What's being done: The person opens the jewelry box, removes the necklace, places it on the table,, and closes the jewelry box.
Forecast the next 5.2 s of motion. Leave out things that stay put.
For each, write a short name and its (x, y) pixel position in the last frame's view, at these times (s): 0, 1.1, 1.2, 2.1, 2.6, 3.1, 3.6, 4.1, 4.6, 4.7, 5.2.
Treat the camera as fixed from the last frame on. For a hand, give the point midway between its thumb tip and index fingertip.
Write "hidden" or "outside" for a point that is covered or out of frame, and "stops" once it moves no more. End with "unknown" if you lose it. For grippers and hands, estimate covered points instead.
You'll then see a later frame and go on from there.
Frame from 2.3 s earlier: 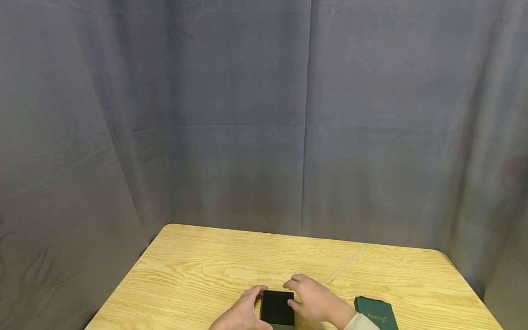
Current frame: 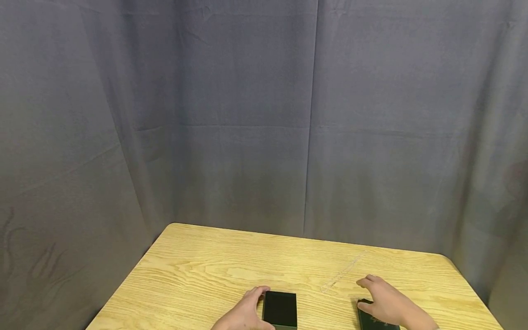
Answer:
green jewelry box lid with gold lettering: (377, 321) (377, 321) (377, 321) (374, 316) (366, 312) (355, 308) (343, 304) (329, 302) (314, 300) (311, 300) (301, 300)
right hand: (351, 289) (370, 307) (370, 308) (374, 311) (365, 307) (353, 301) (343, 298) (331, 296) (315, 291) (311, 291) (302, 290)

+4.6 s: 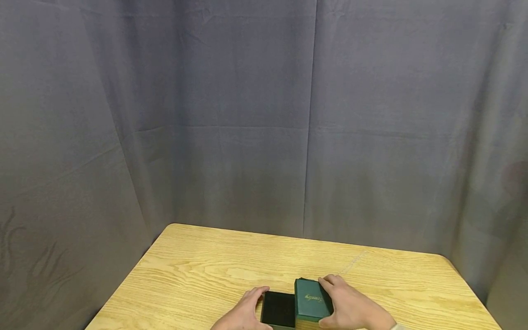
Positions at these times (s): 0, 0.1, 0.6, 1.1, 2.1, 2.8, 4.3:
green jewelry box lid with gold lettering: (313, 300) (309, 299) (299, 299) (292, 300) (285, 304) (279, 305) (278, 307)
right hand: (314, 291) (310, 291) (301, 290) (295, 292) (288, 296) (283, 298) (281, 300)

